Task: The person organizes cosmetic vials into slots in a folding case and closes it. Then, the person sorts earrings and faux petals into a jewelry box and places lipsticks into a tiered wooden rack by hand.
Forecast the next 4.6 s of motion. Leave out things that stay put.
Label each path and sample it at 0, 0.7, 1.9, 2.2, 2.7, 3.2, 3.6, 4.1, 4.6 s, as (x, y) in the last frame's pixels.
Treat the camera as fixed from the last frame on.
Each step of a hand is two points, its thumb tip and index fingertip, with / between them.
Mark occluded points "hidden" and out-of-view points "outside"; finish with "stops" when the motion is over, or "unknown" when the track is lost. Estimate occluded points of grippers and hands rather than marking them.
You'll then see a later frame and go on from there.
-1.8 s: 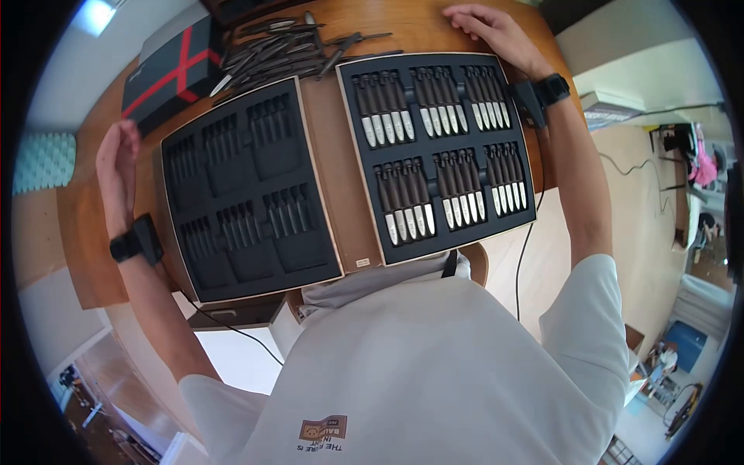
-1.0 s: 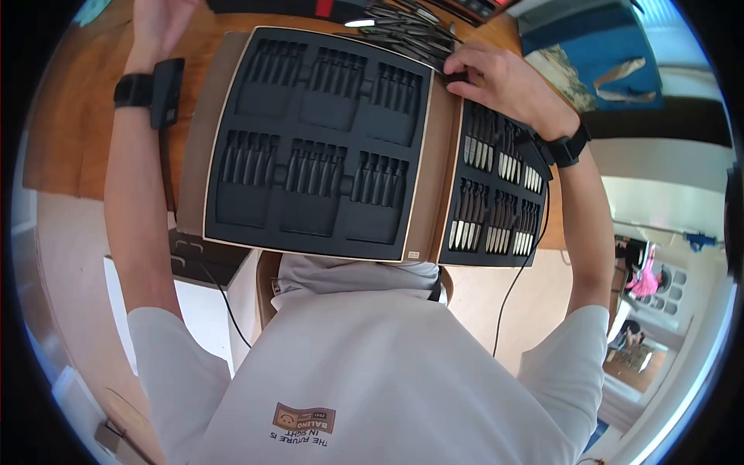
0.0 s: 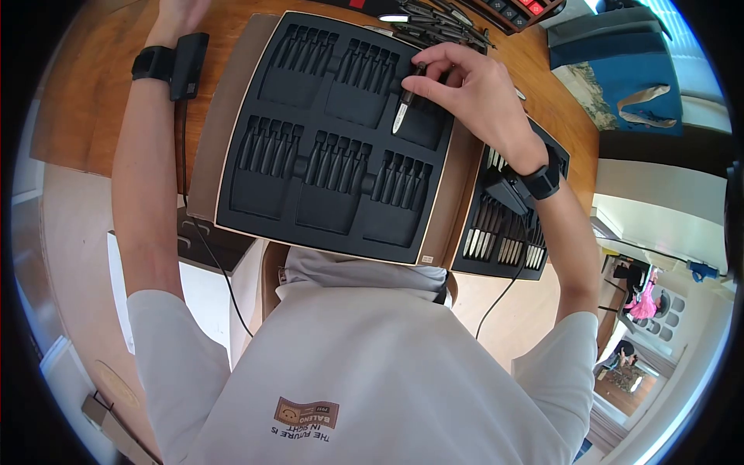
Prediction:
brown and silver cosmetic vial: hidden (505, 85) (504, 72) (519, 71) (421, 106) (413, 104) stops
right hand: (412, 86)/(419, 65) (430, 126)/(423, 107) (502, 74)/(499, 64) (514, 55)/(511, 42) (433, 69)/(430, 74) (429, 72)/(434, 76) (428, 114)/(444, 86) (431, 128)/(428, 107) (510, 51)/(504, 48)

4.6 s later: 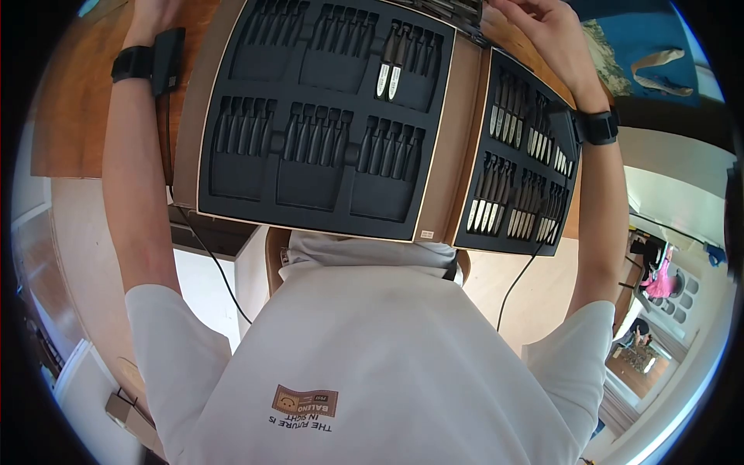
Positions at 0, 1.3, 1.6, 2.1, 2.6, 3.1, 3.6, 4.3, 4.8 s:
brown and silver cosmetic vial: hidden (496, 23) (496, 23) (496, 22) (485, 18) (415, 68) (412, 66) hidden hidden
right hand: (504, 2)/(498, 1) (519, 3)/outside (533, 12)/(535, 1) (516, 17)/(515, 9) (540, 21)/(521, 10) (422, 37)/(428, 35) (419, 33)/(413, 28) unknown

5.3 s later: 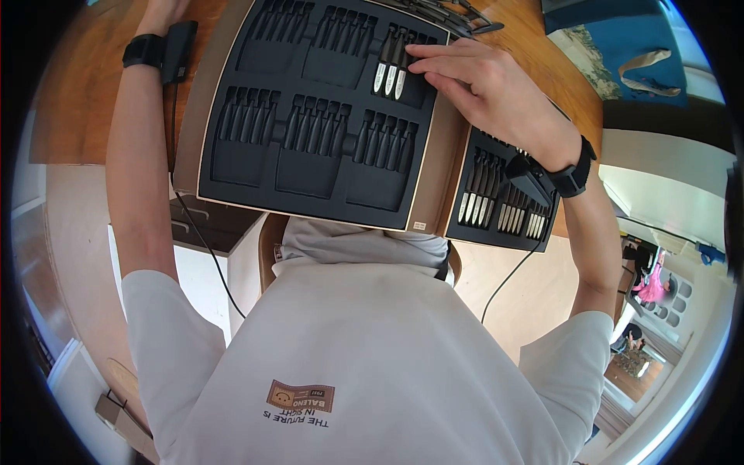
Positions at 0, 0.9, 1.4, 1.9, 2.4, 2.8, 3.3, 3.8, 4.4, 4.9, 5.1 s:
brown and silver cosmetic vial: hidden (488, 30) (488, 30) (488, 30) (478, 24) (459, 41) (415, 72) stops
right hand: (436, 78)/(424, 68) (406, 83)/(416, 45) (392, 87)/(417, 65) (427, 51)/(434, 42) (500, 36)/(493, 23) (484, 18)/(466, 4) (426, 65)/(426, 33) (423, 70)/(428, 53) (447, 45)/(438, 29) (463, 10)/outside (491, 17)/(488, 5)

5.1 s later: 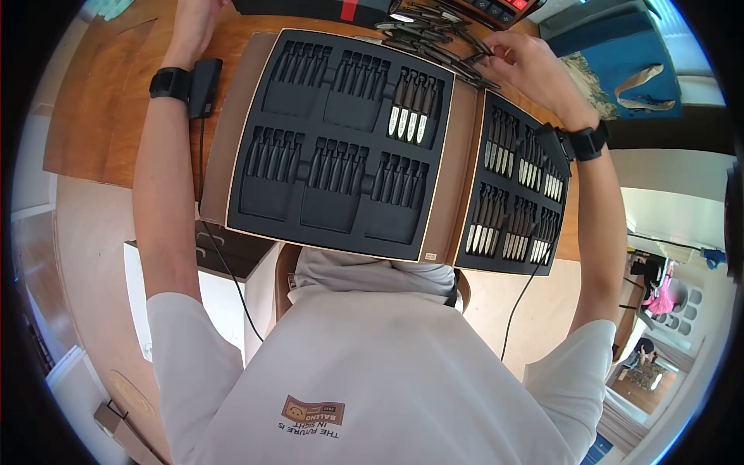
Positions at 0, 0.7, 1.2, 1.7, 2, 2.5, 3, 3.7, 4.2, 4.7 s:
brown and silver cosmetic vial: (477, 57) (443, 105) (433, 116) stops
right hand: (493, 56)/(489, 44) (446, 116)/(429, 71) (443, 124)/(443, 78) (446, 127)/(449, 102) (447, 119)/(448, 104) (450, 120)/(447, 102) (432, 127)/(437, 98) (403, 129)/(422, 91) (474, 53)/(471, 45) (483, 49)/(480, 31)

